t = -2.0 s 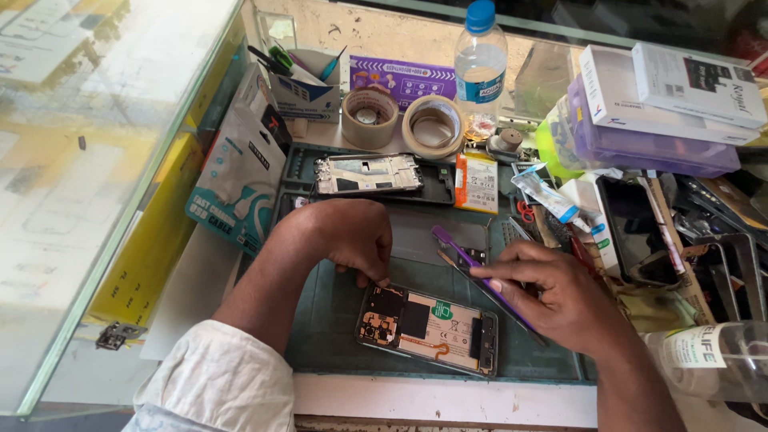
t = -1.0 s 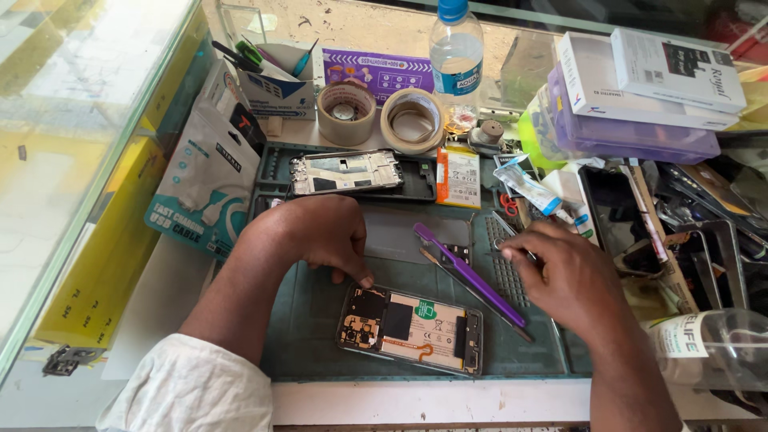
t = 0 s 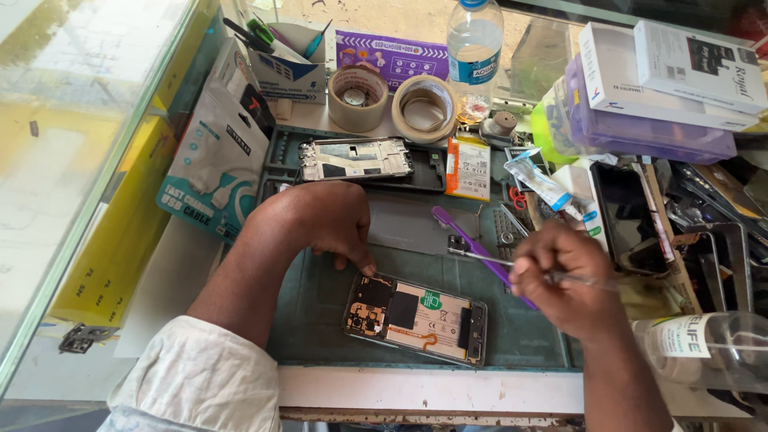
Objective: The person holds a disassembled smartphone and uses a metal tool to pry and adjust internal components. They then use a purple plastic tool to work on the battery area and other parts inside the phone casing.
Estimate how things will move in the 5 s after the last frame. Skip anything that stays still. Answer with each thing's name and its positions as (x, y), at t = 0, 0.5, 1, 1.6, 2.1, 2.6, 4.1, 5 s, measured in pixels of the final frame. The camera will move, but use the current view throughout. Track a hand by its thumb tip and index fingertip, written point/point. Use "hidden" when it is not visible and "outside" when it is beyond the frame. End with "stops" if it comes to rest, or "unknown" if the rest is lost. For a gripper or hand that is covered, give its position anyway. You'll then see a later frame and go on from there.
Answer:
thin metal pry tool: (536, 269) (570, 312) (572, 313) (571, 302) (574, 305) (570, 306) (529, 319) (523, 315)
right hand: (518, 263)/(537, 272) (516, 308)/(500, 288) (510, 317)/(505, 307) (504, 311)/(501, 300) (504, 313)/(507, 303) (500, 315)/(503, 302) (472, 311)/(467, 300) (455, 307)/(451, 295)

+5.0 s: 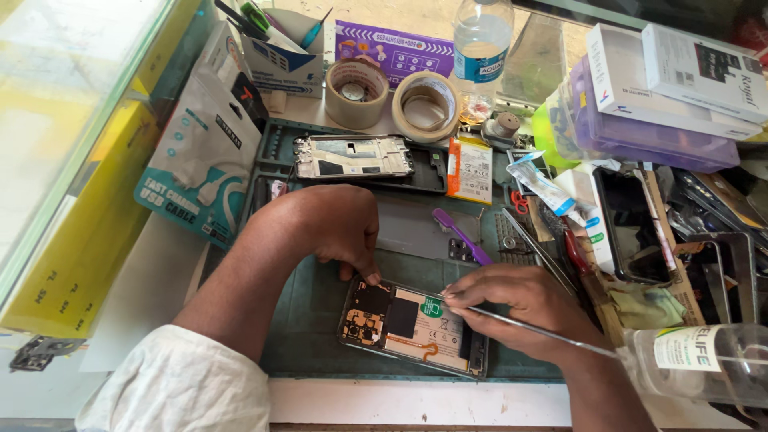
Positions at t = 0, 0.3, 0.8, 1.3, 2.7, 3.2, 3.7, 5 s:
purple toothbrush: (482, 257) (482, 257) (482, 257) (482, 257) (482, 257) (482, 257) (482, 257) (469, 278)
thin metal pry tool: (529, 326) (530, 326) (524, 319) (520, 320) (534, 313) (523, 308) (516, 326) (515, 293)
left hand: (370, 281)/(351, 271) (370, 282)/(352, 270) (371, 282)/(353, 271) (369, 282)/(351, 271) (370, 282)/(353, 272) (369, 283)/(353, 272) (368, 283)/(350, 272) (353, 277)/(336, 262)
right hand: (457, 316)/(453, 304) (457, 319)/(455, 305) (456, 313)/(452, 299) (450, 315)/(445, 301) (463, 314)/(462, 303) (447, 310)/(444, 297) (432, 312)/(431, 299) (465, 293)/(457, 257)

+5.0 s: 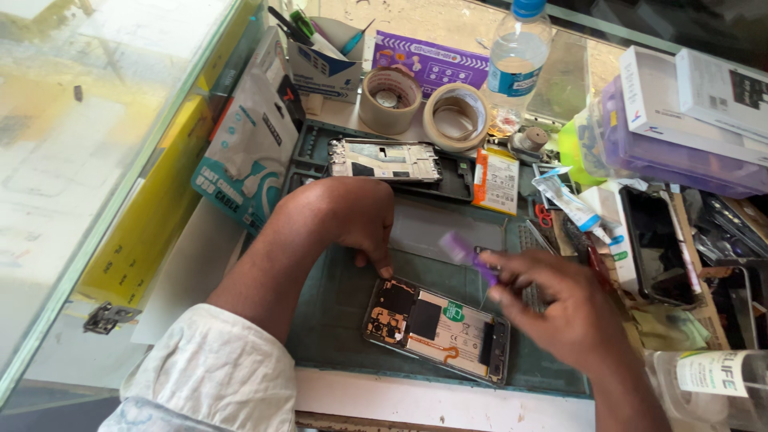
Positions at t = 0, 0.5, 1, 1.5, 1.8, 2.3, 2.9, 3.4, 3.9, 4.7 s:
opened smartphone with exposed battery: (437, 331) (437, 331) (437, 331) (437, 331) (437, 331) (437, 331) (437, 331) (437, 331) (437, 331) (440, 315)
purple toothbrush: (496, 282) (478, 310) (574, 333) (570, 332) (552, 322) (549, 279) (549, 270) stops
thin metal pry tool: (540, 300) (497, 317) (588, 336) (580, 333) (565, 329) (573, 290) (602, 291) (642, 292) (583, 257) (610, 270)
left hand: (381, 274)/(365, 260) (388, 281)/(360, 260) (388, 281)/(361, 261) (386, 280)/(364, 259) (386, 277)/(367, 258) (396, 275)/(371, 257) (451, 263)/(431, 253) (456, 272)/(442, 261) (450, 328)/(429, 281) (446, 359)/(455, 279)
right hand: (490, 297)/(484, 262) (478, 329)/(454, 296) (568, 354)/(551, 333) (558, 357)/(559, 344) (537, 341)/(521, 316) (522, 281)/(533, 255) (566, 269)/(531, 276) (608, 272)/(566, 278) (535, 262)/(529, 280) (542, 266)/(537, 259)

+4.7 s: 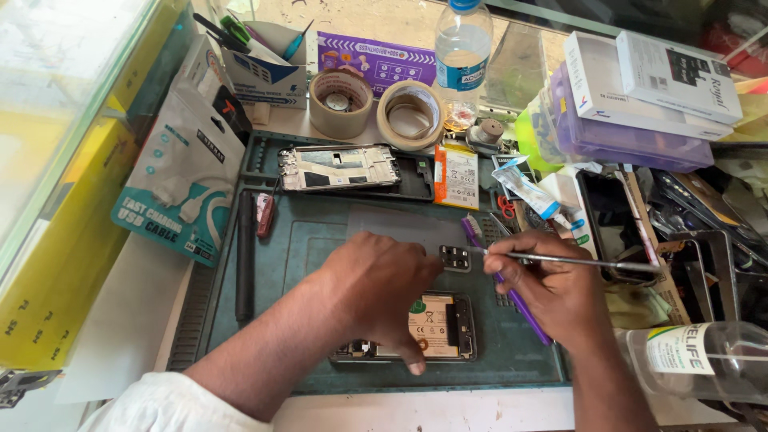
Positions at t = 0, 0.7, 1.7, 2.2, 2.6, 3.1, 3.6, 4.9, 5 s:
thin metal pry tool: (566, 260) (499, 236) (490, 239) (487, 238) (484, 248) (494, 236) (493, 234) (505, 267) (510, 257)
left hand: (411, 374)/(415, 286) (390, 310)/(372, 282) stops
right hand: (502, 262)/(496, 255) (471, 276)/(468, 273) (468, 275)/(467, 275) (463, 280)/(467, 285) (468, 275)/(465, 275) (470, 273)/(467, 273) (473, 274)/(469, 274) (470, 291)/(470, 290) (473, 285)/(470, 282)

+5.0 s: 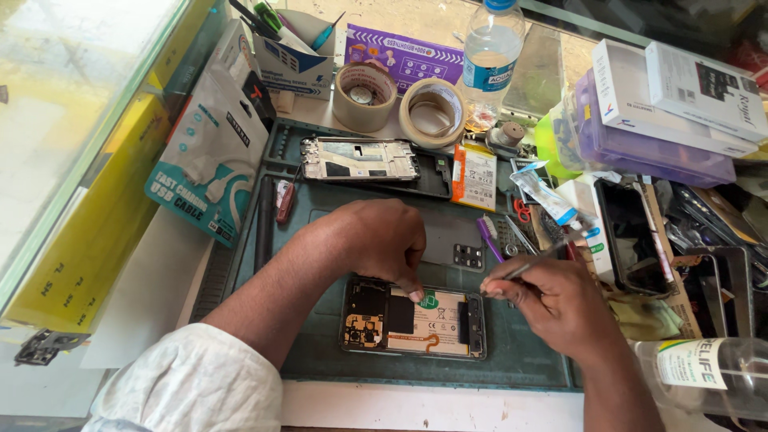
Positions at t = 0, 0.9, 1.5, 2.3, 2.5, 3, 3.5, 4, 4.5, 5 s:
thin metal pry tool: (534, 260) (520, 258) (529, 245) (527, 239) (514, 255) (504, 267) (506, 280) (498, 288) (494, 296) (492, 297)
right hand: (495, 285)/(492, 283) (493, 281)/(486, 275) (497, 275)/(491, 270) (499, 278)/(493, 274) (496, 282)/(490, 280) (491, 310)/(483, 309) (494, 331)/(487, 327) (468, 338)/(462, 333) (451, 343)/(448, 338) (446, 340)/(442, 335)

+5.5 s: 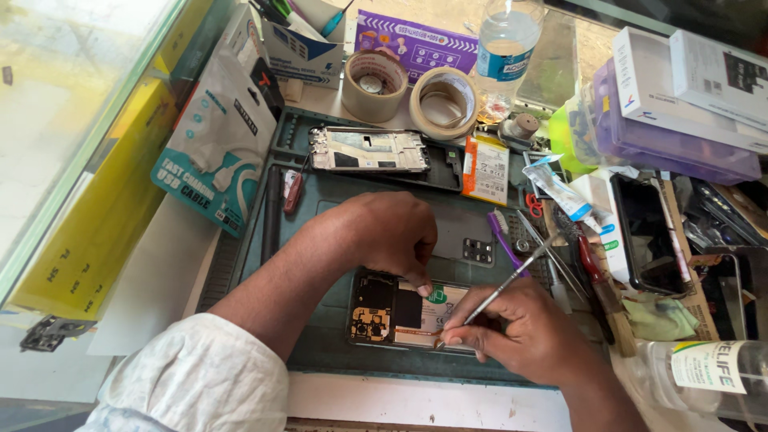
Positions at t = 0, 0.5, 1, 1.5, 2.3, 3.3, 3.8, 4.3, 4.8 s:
thin metal pry tool: (499, 289) (485, 290) (487, 288) (488, 283) (492, 283) (558, 245) (590, 281) (578, 273) (533, 316)
right hand: (452, 335)/(451, 334) (442, 333)/(440, 332) (447, 327)/(443, 330) (450, 330)/(446, 328) (456, 324)/(452, 327) (497, 283)/(495, 277) (498, 291)/(495, 272) (513, 269)/(504, 249) (482, 288)/(473, 265)

